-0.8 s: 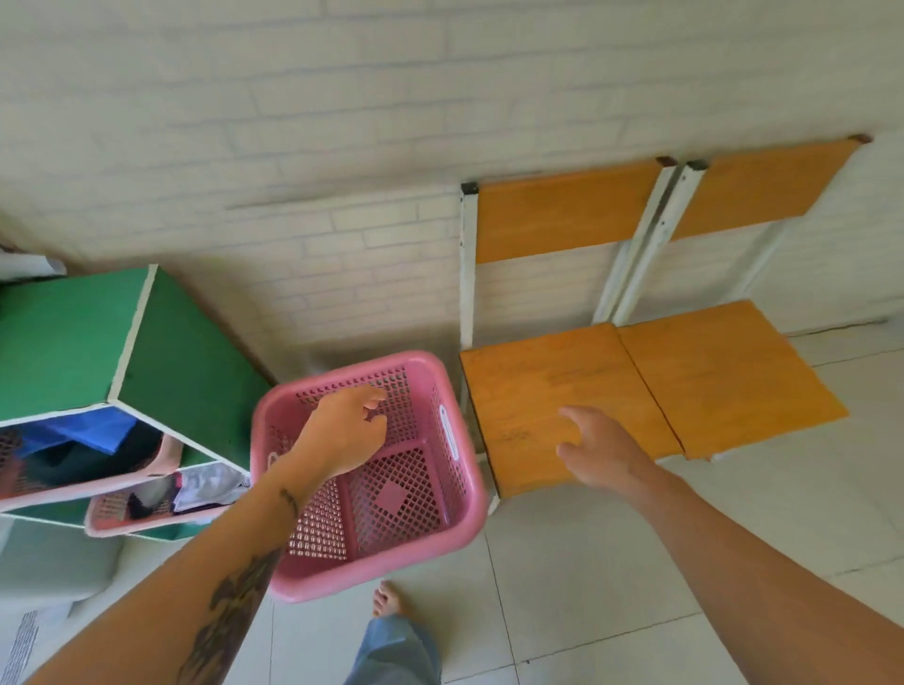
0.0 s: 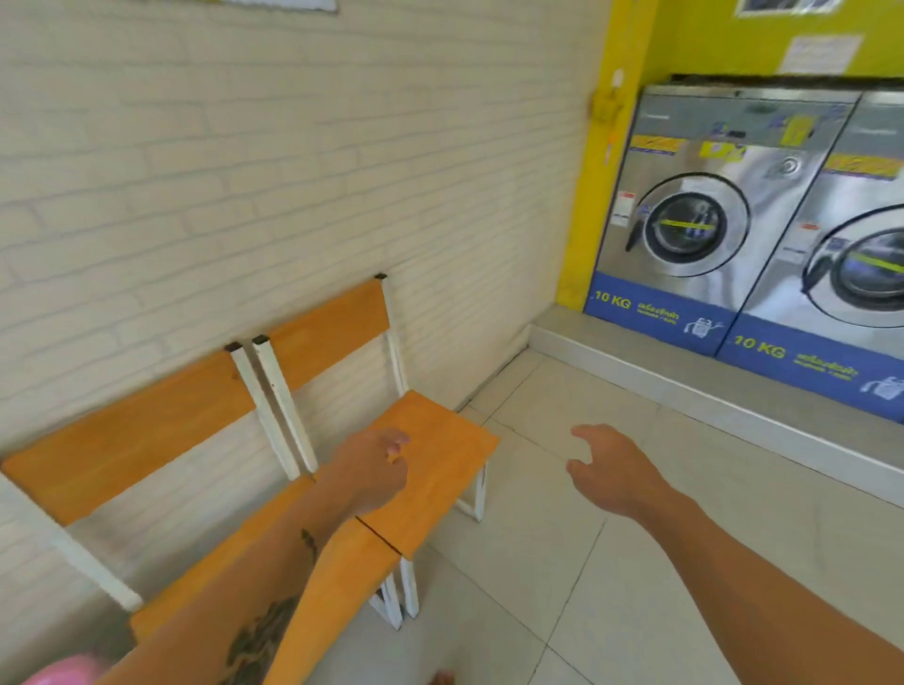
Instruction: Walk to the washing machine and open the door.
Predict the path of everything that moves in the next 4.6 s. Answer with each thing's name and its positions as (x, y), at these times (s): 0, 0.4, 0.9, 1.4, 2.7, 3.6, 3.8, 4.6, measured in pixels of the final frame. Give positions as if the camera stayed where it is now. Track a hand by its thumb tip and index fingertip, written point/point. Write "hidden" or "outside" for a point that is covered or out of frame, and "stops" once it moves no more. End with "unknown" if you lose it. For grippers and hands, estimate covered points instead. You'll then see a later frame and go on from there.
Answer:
round steel washing machine door: (873, 271) (873, 271) (873, 271) (873, 271) outside outside outside outside
left hand: (410, 443)/(422, 425) (569, 316)/(574, 307) (729, 256)/(724, 257) (785, 222)/(783, 226) (853, 218)/(877, 210) (887, 233)/outside outside outside
right hand: (576, 453)/(580, 420) (721, 350)/(738, 333) (862, 294)/(881, 286) (886, 249)/(900, 242) (822, 267)/(825, 272) (884, 284)/(887, 285) outside outside

